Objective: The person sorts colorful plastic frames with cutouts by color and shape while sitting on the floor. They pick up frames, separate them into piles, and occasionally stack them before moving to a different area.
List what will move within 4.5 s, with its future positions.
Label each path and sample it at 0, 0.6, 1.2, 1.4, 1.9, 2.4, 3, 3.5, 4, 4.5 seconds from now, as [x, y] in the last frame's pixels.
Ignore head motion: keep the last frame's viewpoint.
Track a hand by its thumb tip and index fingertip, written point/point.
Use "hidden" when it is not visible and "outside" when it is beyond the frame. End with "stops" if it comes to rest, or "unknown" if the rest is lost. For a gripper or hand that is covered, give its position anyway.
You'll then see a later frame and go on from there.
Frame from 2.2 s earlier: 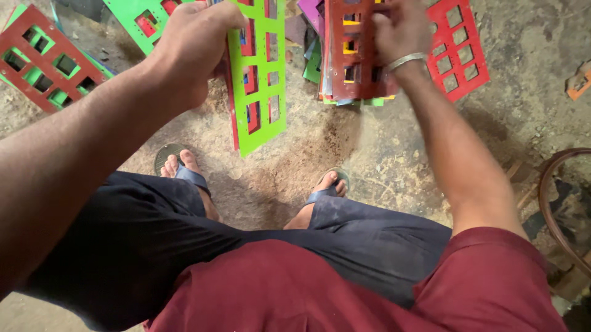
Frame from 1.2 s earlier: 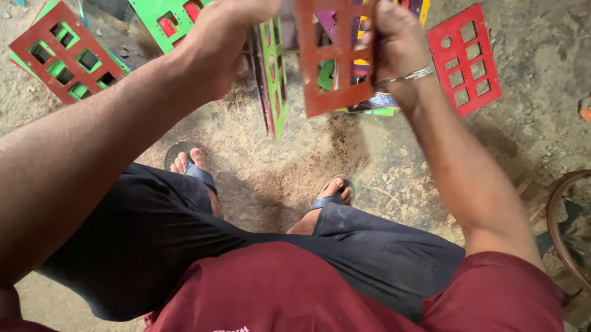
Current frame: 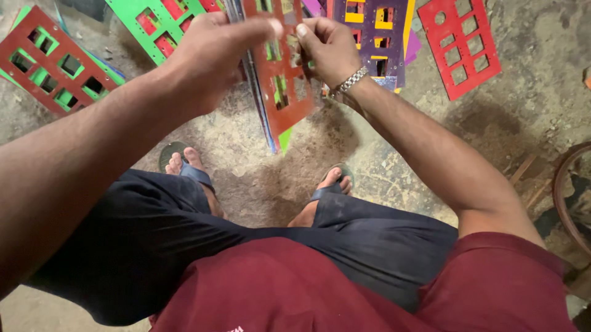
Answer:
stack of multicolored plastic frames: [260, 78] [246, 77] [252, 74] [266, 74] [255, 78] [262, 63] outside [317, 9] [288, 112] [288, 101]
brownish red plastic frame: [282, 65] [253, 72] hidden hidden hidden hidden hidden hidden hidden hidden
dark purple plastic frame: [369, 32] [370, 40] [385, 32] [321, 61] [265, 87] hidden hidden hidden hidden hidden
yellow plastic frame: hidden hidden [380, 52] [380, 52] [370, 39] [390, 0] outside [311, 35] hidden hidden
left hand: [267, 30]/[272, 35] [261, 31]/[256, 37] [267, 20]/[261, 27] [280, 22]/[278, 19] [259, 33]/[257, 29] [278, 15]/[268, 15] outside [285, 53]/outside [266, 126]/[255, 87] [263, 109]/[253, 81]
right hand: [300, 25]/[293, 33] [395, 15]/[416, 13] outside outside/[344, 8] [396, 3]/outside outside outside [324, 62]/[317, 38] [302, 92]/[304, 77] [282, 109]/[289, 84]

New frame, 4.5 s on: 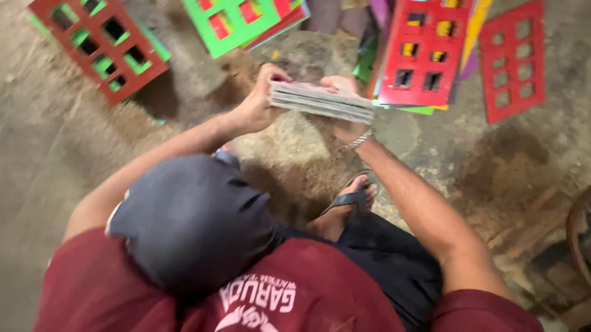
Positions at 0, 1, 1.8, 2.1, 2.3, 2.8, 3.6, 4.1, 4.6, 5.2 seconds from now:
stack of multicolored plastic frames: [321, 101] [287, 104] [292, 103] stops
red plastic frame: [428, 46] [428, 46] [358, 41] [333, 34] [331, 45] [331, 53] [342, 46] [341, 63] [326, 58] [337, 69]
red plastic frame: hidden hidden [417, 67] [417, 63] [415, 62] [414, 62] [366, 52] [327, 63] [313, 57] [319, 64]
red plastic frame: hidden hidden hidden hidden hidden hidden [421, 71] [411, 57] [357, 47] [321, 65]
dark violet plastic frame: hidden hidden hidden hidden hidden hidden hidden [454, 82] [454, 82] [389, 65]
left hand: [293, 106]/[289, 76] [268, 119]/[247, 101] [342, 11]/[343, 25] outside/[318, 0] outside/[318, 5] [333, 17]/[325, 23] [323, 3]/[320, 7] [332, 10]/[326, 17] [323, 3]/[316, 19] [337, 12]/[324, 23]
right hand: [312, 108]/[325, 84] [345, 81]/[353, 80] [321, 30]/[335, 34] [371, 50]/[392, 50] [372, 50]/[390, 51] [376, 47]/[392, 53] [356, 30]/[365, 42] [371, 35]/[382, 39] [352, 30]/[359, 29] [348, 32]/[349, 52]

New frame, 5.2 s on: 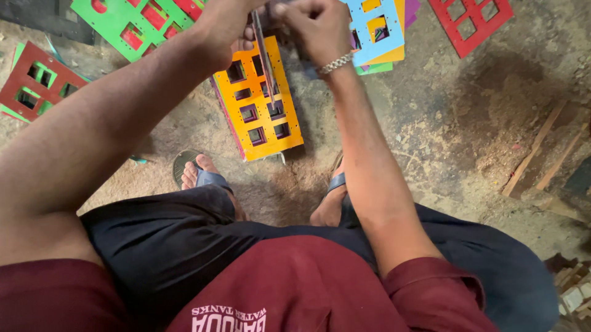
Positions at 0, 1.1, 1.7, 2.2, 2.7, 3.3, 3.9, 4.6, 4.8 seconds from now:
dark violet plastic frame: [314, 32] [261, 52] hidden hidden hidden hidden hidden hidden hidden
light blue plastic frame: [371, 23] [267, 49] [266, 39] [267, 47] hidden hidden hidden hidden hidden
yellow plastic frame: [388, 53] [388, 53] [369, 23] [313, 29] [264, 46] [266, 49] hidden hidden hidden
peach orange plastic frame: hidden hidden hidden [376, 24] [371, 23] [297, 28] [264, 45] hidden hidden
teal plastic frame: hidden hidden hidden hidden hidden [367, 23] [366, 25] [255, 57] [261, 48]
left hand: outside/[258, 13] outside/[248, 5] outside/[246, 1] outside/[257, 8] [257, 1]/[255, 9] outside/[258, 1] [259, 4]/[257, 12] [252, 2]/[248, 7] [256, 4]/[252, 9]
right hand: [283, 13]/[292, 32] [254, 16]/[254, 20] [322, 9]/[339, 10] [290, 5]/[299, 19] [307, 2]/[317, 3] [271, 12]/[271, 17] [324, 21]/[339, 22] [242, 24]/[255, 34] [317, 14]/[335, 11]

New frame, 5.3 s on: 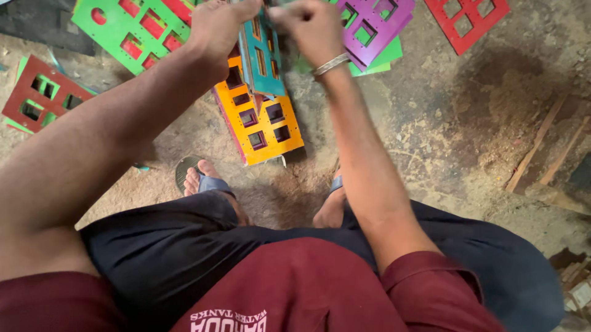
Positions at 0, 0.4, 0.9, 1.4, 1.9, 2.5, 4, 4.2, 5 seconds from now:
teal plastic frame: [264, 51] [251, 71] hidden hidden hidden hidden hidden hidden hidden
mint green plastic frame: [305, 32] [258, 57] [263, 48] [222, 18] [196, 53] [215, 83] hidden hidden hidden
magenta plastic frame: [369, 20] [369, 20] [361, 17] outside [230, 6] [217, 14] [237, 75] [240, 95] [252, 112]
left hand: [255, 4]/[250, 11] [244, 8]/[242, 15] [248, 14]/[251, 18] [207, 16]/[215, 2] outside outside [204, 70]/[203, 68] [215, 87]/[218, 90] [237, 113]/[201, 104]
right hand: [276, 14]/[281, 20] [233, 33]/[246, 42] [324, 29]/[338, 20] outside [177, 4]/[186, 10] outside [227, 77]/[241, 56] [232, 98]/[247, 78] [312, 34]/[320, 29]

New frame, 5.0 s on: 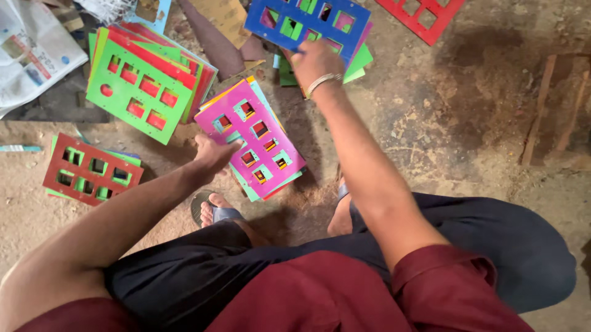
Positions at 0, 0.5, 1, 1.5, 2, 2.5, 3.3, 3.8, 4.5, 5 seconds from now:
stack of multicolored plastic frames: [256, 146] [256, 146] [256, 146] [256, 146] [256, 146] [256, 146] [256, 146] [256, 146] [237, 112] [257, 137]
dark blue plastic frame: [307, 20] [302, 12] [198, 54] [213, 57] [236, 76] [243, 98] hidden hidden hidden hidden
green plastic frame: hidden hidden [308, 24] [268, 28] [193, 57] [217, 70] [237, 127] [246, 129] [242, 118] hidden
light blue plastic frame: hidden hidden hidden [327, 29] [308, 29] [264, 32] [249, 133] [257, 134] [248, 133] [264, 157]
left hand: [240, 143]/[208, 142] [240, 99]/[214, 94] [199, 62]/[204, 59] [198, 53]/[217, 61] [205, 61]/[202, 60] [203, 64]/[209, 65] [235, 139]/[234, 126] [247, 144]/[230, 141] [252, 149]/[217, 130] [258, 163]/[233, 135]
right hand: [290, 57]/[297, 51] [290, 56]/[300, 45] [269, 47]/[281, 41] [251, 60]/[268, 56] [270, 48]/[282, 47] [243, 65]/[260, 62] [272, 126]/[281, 92] [272, 134]/[279, 116] [257, 146]/[259, 106] [275, 144]/[263, 118]

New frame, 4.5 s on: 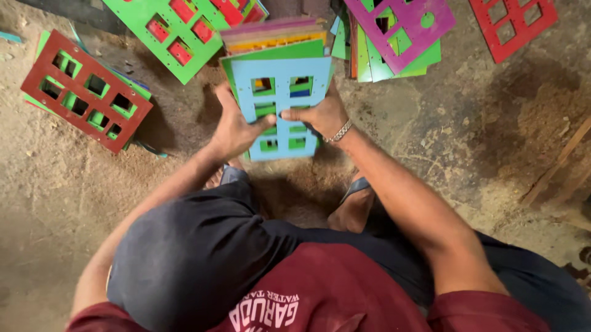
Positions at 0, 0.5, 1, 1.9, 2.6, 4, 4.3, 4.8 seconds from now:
stack of multicolored plastic frames: [275, 78] [291, 115] [277, 73] [276, 117] [287, 119] stops
light blue plastic frame: [282, 106] [294, 140] [287, 101] [275, 112] [285, 114] stops
red plastic frame with round hole: [511, 17] [511, 17] [511, 17] [511, 17] [503, 21] outside outside outside
left hand: [271, 118]/[238, 85] [275, 135]/[260, 99] [274, 120]/[262, 93] [261, 128]/[233, 115] [235, 117]/[216, 103] outside outside outside
right hand: [280, 118]/[293, 74] [298, 120]/[293, 88] [296, 117]/[293, 87] [292, 127]/[311, 108] [466, 42]/[479, 37] [398, 42]/[416, 27] outside [454, 17]/[464, 10]

